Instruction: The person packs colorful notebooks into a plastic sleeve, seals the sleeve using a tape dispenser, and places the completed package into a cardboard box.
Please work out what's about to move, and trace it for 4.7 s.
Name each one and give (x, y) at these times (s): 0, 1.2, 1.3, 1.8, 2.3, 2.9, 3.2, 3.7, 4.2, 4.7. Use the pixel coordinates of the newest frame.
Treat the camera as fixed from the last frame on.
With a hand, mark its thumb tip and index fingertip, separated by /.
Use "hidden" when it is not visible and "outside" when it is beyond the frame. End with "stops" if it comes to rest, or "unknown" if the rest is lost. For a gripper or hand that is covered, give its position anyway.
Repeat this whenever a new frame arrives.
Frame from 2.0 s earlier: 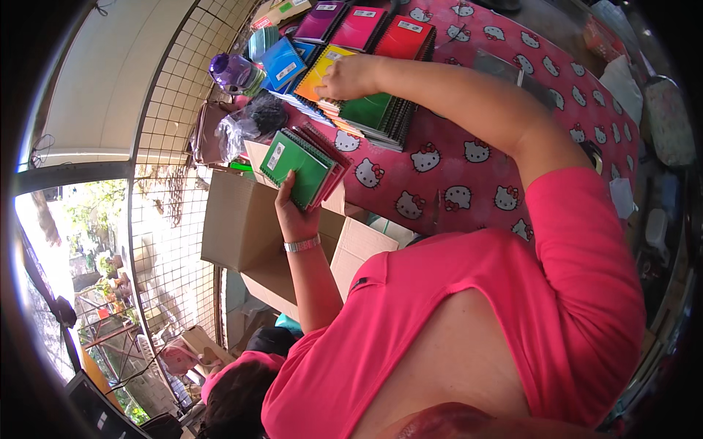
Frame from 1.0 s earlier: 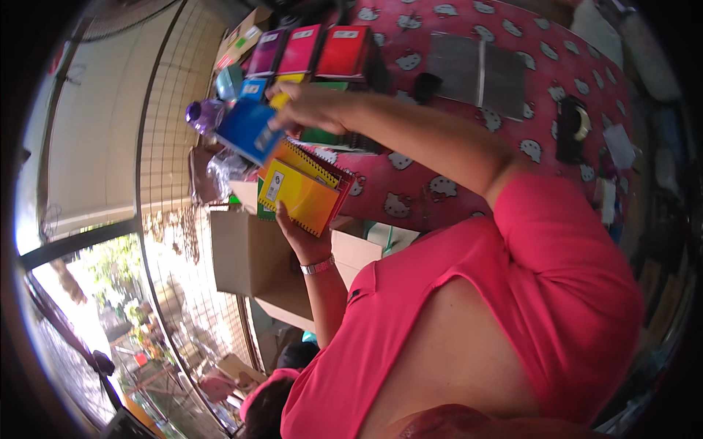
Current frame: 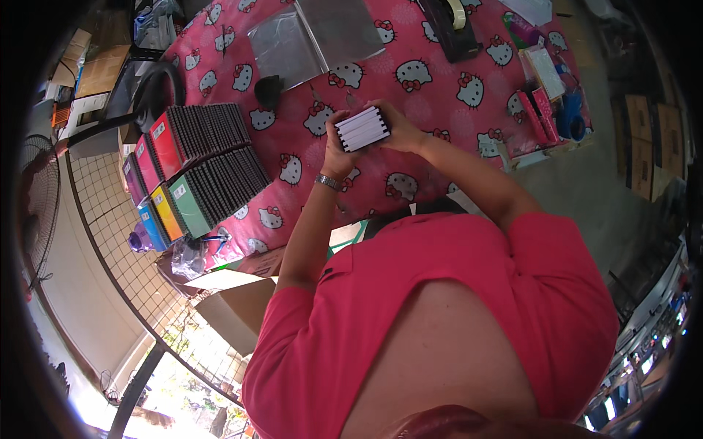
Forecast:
bundle of colorful spiral notebooks: (361, 128) (447, 100) (449, 100) (447, 99) (447, 96) (411, 103) (386, 115) (379, 121) stops
clear plastic sleeve: (341, 27) (338, 25) (340, 25) (343, 29) (236, 17) (401, 142) (385, 144) (380, 149) (371, 144) (380, 134)
left hand: (371, 147)/(346, 113) (363, 50)/(358, 52) (363, 50)/(359, 52) (357, 46)/(355, 49) (251, 31)/(251, 34) (385, 170)/(391, 154) (384, 179)/(385, 167) (395, 190)/(385, 176) (344, 147)/(342, 145) (402, 169)/(394, 137)
right hand: (372, 144)/(368, 106) (447, 118)/(460, 87) (447, 118)/(460, 86) (444, 116)/(460, 85) (441, 113)/(461, 83) (429, 86)/(440, 91) (397, 101)/(408, 111) (387, 109)/(410, 111) (399, 134)/(397, 120) (406, 123)/(403, 118)

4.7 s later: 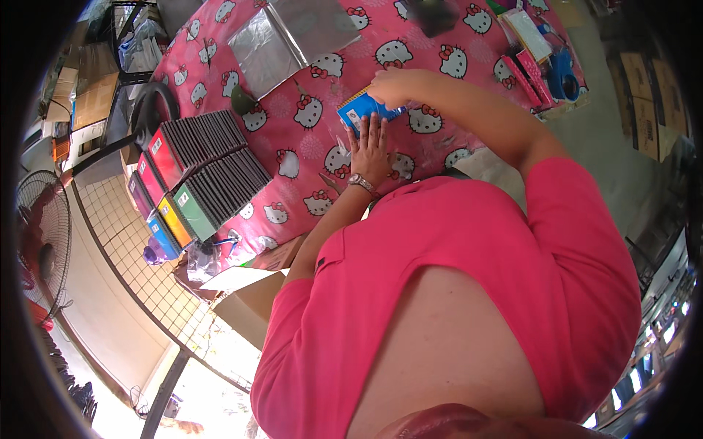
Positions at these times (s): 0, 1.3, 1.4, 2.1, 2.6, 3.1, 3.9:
clear plastic sleeve: (368, 119) (374, 107) (378, 103) (379, 95) (373, 102) (367, 111) (372, 103)
left hand: (396, 150)/(384, 119) (331, 142)/(327, 125) (355, 132)/(351, 112) (361, 115)/(360, 114) (374, 121)/(362, 109) (377, 126)/(364, 107) (366, 133)/(350, 122)
right hand: (393, 104)/(390, 99) (370, 111)/(361, 100) (369, 112)/(363, 104) (368, 149)/(368, 123) (440, 12)/(438, 14) (351, 94)/(354, 95) (394, 107)/(404, 98)

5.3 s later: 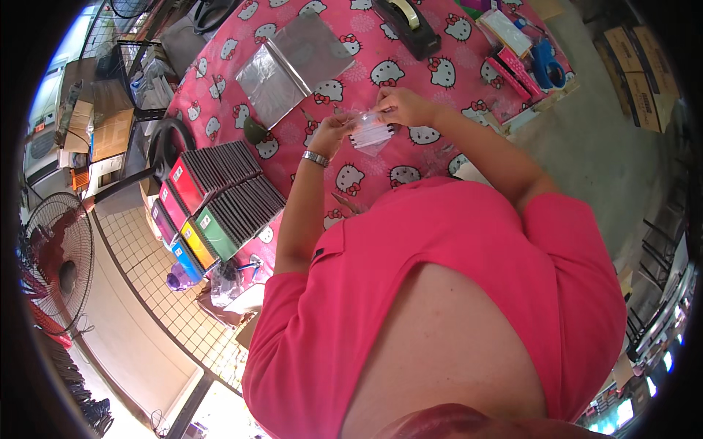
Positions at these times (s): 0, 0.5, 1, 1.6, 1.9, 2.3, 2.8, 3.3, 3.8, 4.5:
left hand: (359, 127)/(363, 116) (353, 126)/(354, 115) (367, 145)/(368, 131) (365, 128)/(358, 112) (359, 126)/(360, 121) (359, 125)/(355, 114) (370, 164)/(373, 158) (357, 143)/(343, 124) (346, 147)/(345, 129) (367, 149)/(365, 137)
right hand: (380, 124)/(374, 114) (379, 118)/(375, 113) (384, 140)/(384, 130) (431, 30)/(437, 31) (435, 45)/(432, 46) (361, 122)/(372, 107) (362, 150)/(337, 122) (374, 133)/(370, 103) (388, 115)/(371, 107) (389, 138)/(379, 129)

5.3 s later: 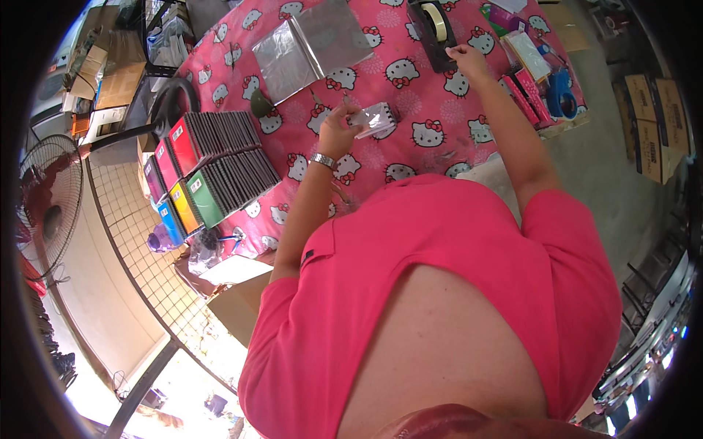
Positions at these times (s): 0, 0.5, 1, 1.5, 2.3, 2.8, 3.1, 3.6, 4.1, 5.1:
bundle of colorful spiral notebooks: (373, 121) (371, 124) (377, 116) (246, 287) (304, 281) (288, 284) (288, 284) (288, 284) (288, 284) hidden
clear plastic sleeve: (373, 120) (370, 123) (377, 116) (245, 287) (304, 281) (288, 284) (288, 284) (288, 284) (288, 284) hidden
bundle of colorful spiral notebooks: hidden hidden hidden hidden hidden hidden hidden hidden (149, 189) (225, 255)
left hand: (363, 126)/(357, 109) (359, 119)/(362, 107) (361, 122)/(358, 109) (269, 314)/(256, 318) (329, 319)/(313, 315) (240, 294)/(233, 295) (165, 213)/(162, 210) (161, 177)/(157, 184) (143, 193)/(145, 195) (215, 266)/(217, 254)
right hand: (448, 47)/(451, 51) (397, 87)/(399, 90) (387, 119)/(381, 107) (258, 303)/(232, 283) (301, 282)/(297, 276) (201, 193)/(201, 187) (190, 117)/(192, 111) (170, 146)/(177, 127) (170, 144)/(171, 123) (210, 177)/(207, 148)

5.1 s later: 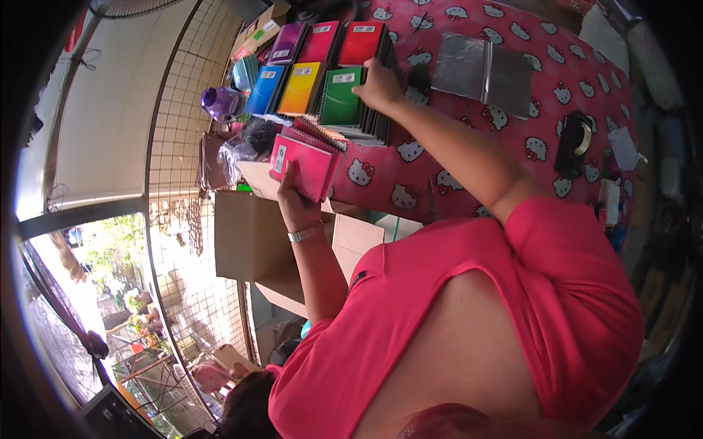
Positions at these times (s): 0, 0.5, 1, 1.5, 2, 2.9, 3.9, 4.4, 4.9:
bundle of colorful spiral notebooks: (304, 162) (284, 164) (273, 178) (293, 194) (457, 117) (486, 154) (548, 190) (550, 188) (528, 163)
clear plastic sleeve: hidden hidden hidden hidden (506, 82) (506, 82) (503, 85) (490, 49) (487, 179)
left hand: (286, 164)/(295, 155) (261, 169)/(273, 152) (240, 184)/(252, 163) (275, 197)/(281, 181) (453, 134)/(440, 116) (482, 171)/(483, 140) (508, 110)/(506, 108) (492, 67)/(490, 67) (463, 198)/(469, 198)
right hand: (351, 88)/(370, 65) (297, 74)/(312, 57) (237, 99)/(229, 80) (259, 95)/(243, 96) (462, 142)/(483, 97) (490, 173)/(504, 142) (538, 198)/(562, 189) (540, 194)/(564, 188) (550, 160)/(542, 171)

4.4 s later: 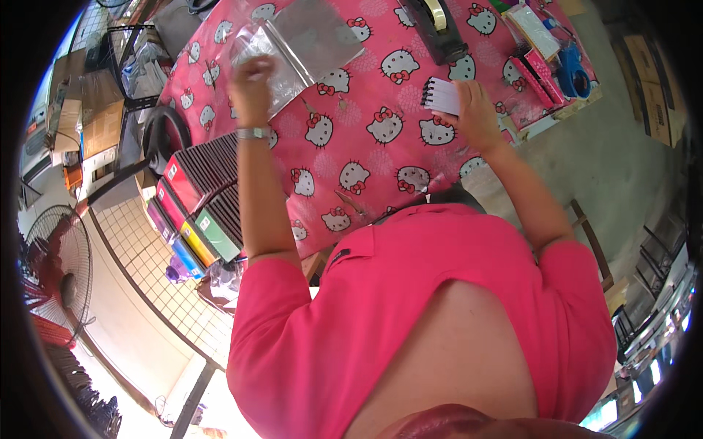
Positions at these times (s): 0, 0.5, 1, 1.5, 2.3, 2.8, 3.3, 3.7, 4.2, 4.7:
bundle of colorful spiral notebooks: (443, 97) (392, 104) (357, 96) (376, 117) (371, 123) (376, 121) (375, 119) (378, 120) (373, 124) (382, 117)
clear plastic sleeve: (250, 53) (382, 142) (377, 144) (378, 146) (370, 146) (378, 134) (373, 118) (370, 105) (371, 125) (381, 113)
left hand: (269, 64)/(269, 64) (382, 173)/(387, 167) (389, 178)/(398, 168) (385, 182)/(394, 172) (348, 155)/(347, 150) (409, 165)/(394, 139) (408, 163)/(392, 132) (389, 153)/(388, 132) (345, 143)/(341, 127) (367, 125)/(362, 112)
right hand: (439, 112)/(457, 81) (407, 81)/(419, 87) (375, 69)/(384, 85) (385, 98)/(397, 110) (388, 140)/(381, 119) (391, 113)/(388, 109) (377, 86)/(382, 90) (361, 77)/(354, 71) (383, 121)/(376, 111) (417, 127)/(416, 116)

